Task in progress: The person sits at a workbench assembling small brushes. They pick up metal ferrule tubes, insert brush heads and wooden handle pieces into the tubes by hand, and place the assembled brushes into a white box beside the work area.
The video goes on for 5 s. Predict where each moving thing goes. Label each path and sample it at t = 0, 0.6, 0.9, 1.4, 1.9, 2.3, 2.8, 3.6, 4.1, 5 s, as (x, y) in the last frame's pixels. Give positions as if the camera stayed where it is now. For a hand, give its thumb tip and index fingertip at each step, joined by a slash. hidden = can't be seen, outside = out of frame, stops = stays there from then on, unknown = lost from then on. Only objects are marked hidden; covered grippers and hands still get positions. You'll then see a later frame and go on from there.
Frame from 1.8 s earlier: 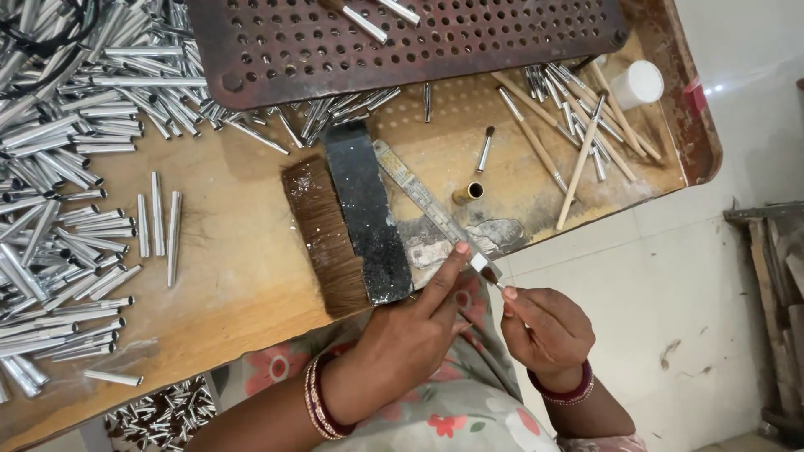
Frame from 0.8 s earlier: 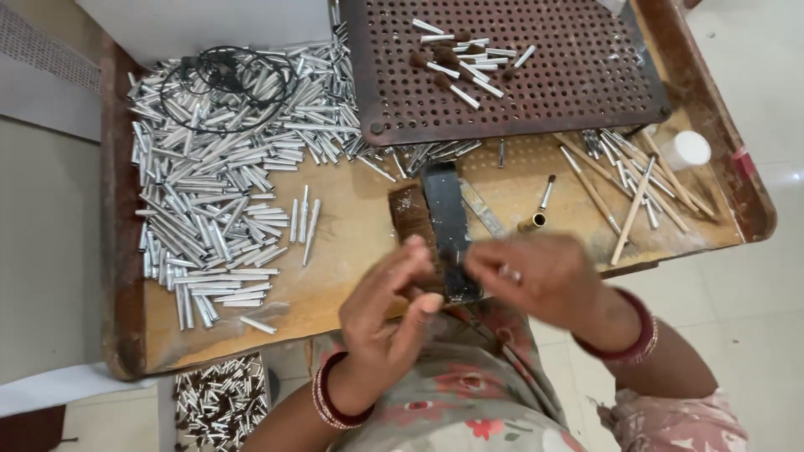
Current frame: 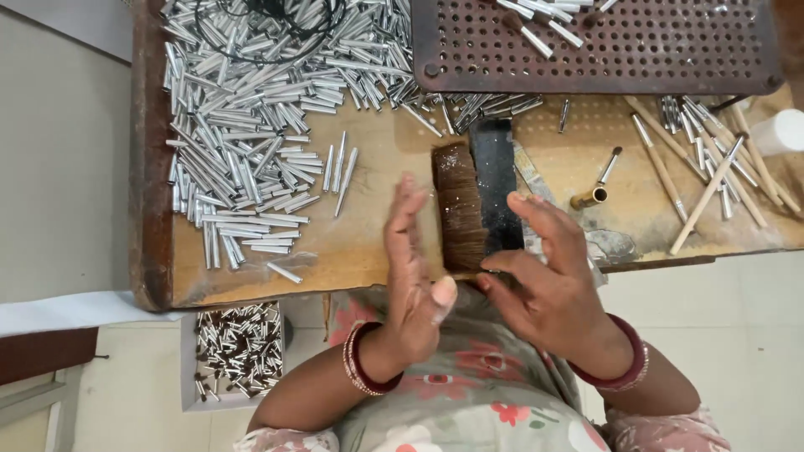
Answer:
small brass cylinder: (589, 198) (589, 198) (589, 198) (589, 198) (589, 198) (596, 189) (606, 176) (605, 184) (600, 182) (604, 166)
tuft of brown bristles: hidden (456, 259) (500, 253) (531, 278) (618, 199) (602, 185) (603, 183) (604, 181) (597, 180) hidden
left hand: (444, 294)/(426, 189) (452, 273)/(450, 248) (451, 270)/(451, 255) (527, 284)/(515, 291) (566, 331)/(567, 278) (586, 194)/(621, 123) (589, 200)/(636, 109) (414, 209)/(405, 213) (417, 205)/(414, 206) (406, 193)/(411, 190)
right hand: (486, 276)/(491, 262) (467, 248)/(478, 251) (533, 248)/(536, 241) (526, 294)/(546, 270) (633, 198)/(630, 193) (615, 179)/(612, 179) (591, 236)/(650, 144) (579, 189)/(600, 176) (576, 189)/(598, 179) (580, 176)/(601, 164)

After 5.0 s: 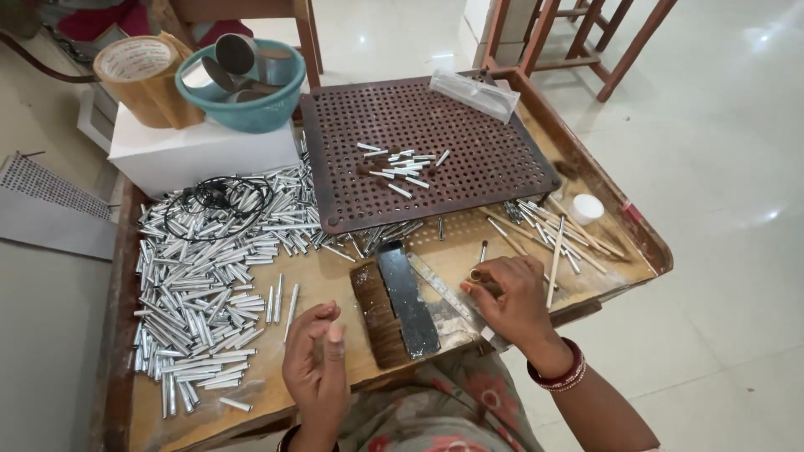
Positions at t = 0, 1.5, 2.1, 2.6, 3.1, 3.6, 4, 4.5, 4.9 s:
tuft of brown bristles: hidden (470, 331) (431, 342) (437, 356) (453, 346) (476, 331) (462, 357) (459, 362) (450, 364)
left hand: (335, 330)/(339, 327) (455, 334)/(458, 327) (419, 344)/(420, 354) (428, 358)/(430, 364) (354, 302)/(356, 289) (258, 262)/(256, 255) (435, 368)/(439, 350) (424, 370)/(425, 354) (424, 373)/(424, 359)
right hand: (467, 286)/(478, 274) (490, 327)/(485, 325) (492, 339)/(491, 321) (442, 384)/(442, 347) (457, 341)/(462, 331) (480, 329)/(489, 321) (478, 350)/(478, 339) (475, 358)/(467, 353) (463, 368)/(465, 361)

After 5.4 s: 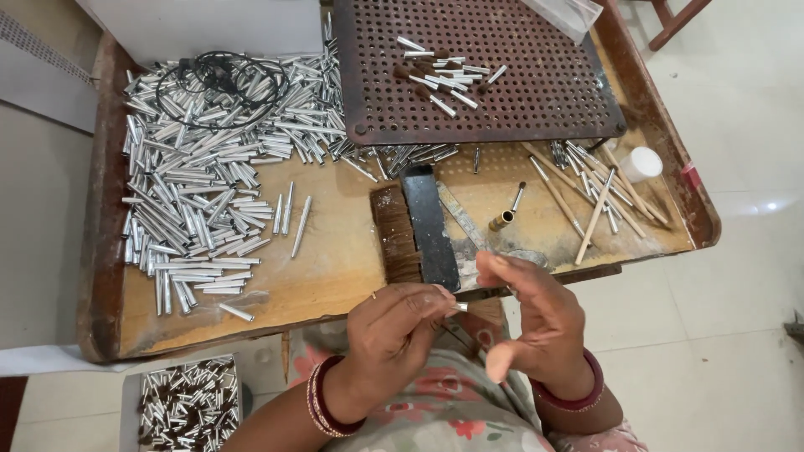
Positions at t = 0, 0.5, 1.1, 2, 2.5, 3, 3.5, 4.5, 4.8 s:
silver ferrule tube: (457, 306) (463, 311) (394, 275) (398, 270) (408, 263) (413, 267) (463, 313) (452, 318) (456, 303)
wooden stick with metal tip: (595, 216) (595, 216) (603, 199) (611, 181) (475, 291) (476, 292) (593, 201) stops
left hand: (436, 304)/(444, 299) (455, 312)/(451, 304) (401, 281)/(399, 271) (398, 275)/(397, 260) (405, 269)/(408, 258) (423, 276)/(420, 274) (468, 316)/(468, 303) (430, 294)/(436, 304) (463, 314)/(454, 315)
right hand: (495, 359)/(496, 262) (494, 393)/(497, 285) (554, 186)/(566, 178) (597, 192)/(612, 183) (489, 299)/(481, 285) (482, 297)/(478, 286) (474, 328)/(478, 305) (459, 327)/(468, 316) (460, 318)/(468, 313)

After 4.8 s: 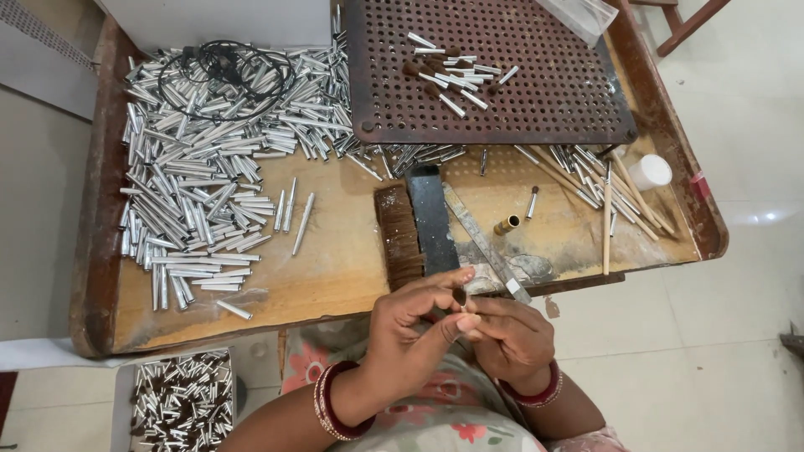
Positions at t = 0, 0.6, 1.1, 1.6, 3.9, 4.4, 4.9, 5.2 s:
white cardboard box of brush heads: (176, 402) (176, 402) (176, 402) (176, 402) outside (105, 381) (348, 121) outside
silver ferrule tube: (464, 305) (549, 300) (529, 302) (518, 323) hidden (603, 211) (685, 231) (667, 212)
left hand: (471, 317)/(462, 317) (503, 350)/(502, 322) (496, 336)/(481, 331) (484, 308)/(498, 292) outside unknown
right hand: (466, 320)/(474, 316) (557, 309)/(560, 299) (545, 315)/(538, 301) (527, 335)/(542, 322) unknown

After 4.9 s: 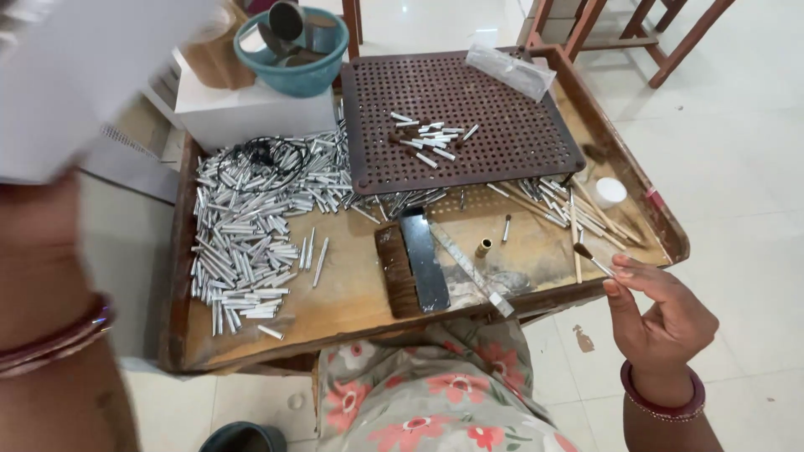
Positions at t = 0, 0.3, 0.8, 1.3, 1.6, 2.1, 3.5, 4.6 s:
white cardboard box of brush heads: (294, 259) (392, 64) (400, 84) (389, 87) stops
silver ferrule tube: (601, 265) (588, 244) (554, 228) (372, 185) (312, 207) (305, 227) (317, 223) hidden
silver ferrule with brown bristles: hidden hidden hidden hidden hidden hidden (321, 187) (337, 196)
right hand: (611, 275)/(625, 278) (596, 256)/(607, 255) (566, 232)/(576, 227) (390, 185)/(386, 170) (324, 203)/(319, 196) (308, 222)/(312, 208) (324, 222)/(325, 210) (340, 194)/(338, 186)

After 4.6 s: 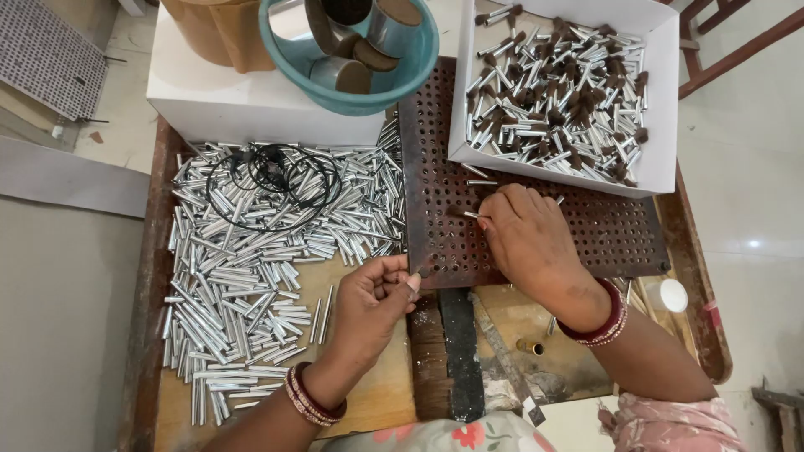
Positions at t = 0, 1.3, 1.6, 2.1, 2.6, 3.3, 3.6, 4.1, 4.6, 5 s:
silver ferrule with brown bristles: hidden (500, 215) (493, 219) (449, 232) hidden hidden hidden hidden hidden hidden
silver ferrule with brown bristles: hidden hidden hidden (436, 193) (436, 193) (450, 200) (448, 220) hidden hidden hidden
silver ferrule with brown bristles: hidden hidden hidden hidden hidden hidden hidden hidden (501, 227) (450, 207)
right hand: (484, 222)/(487, 212) (518, 218)/(521, 208) (501, 223)/(504, 216) (461, 236)/(467, 223) (417, 238)/(458, 229) (459, 210)/(464, 203) (460, 219)/(465, 208) (420, 222)/(451, 202) (514, 232)/(515, 225) (462, 206)/(465, 195)

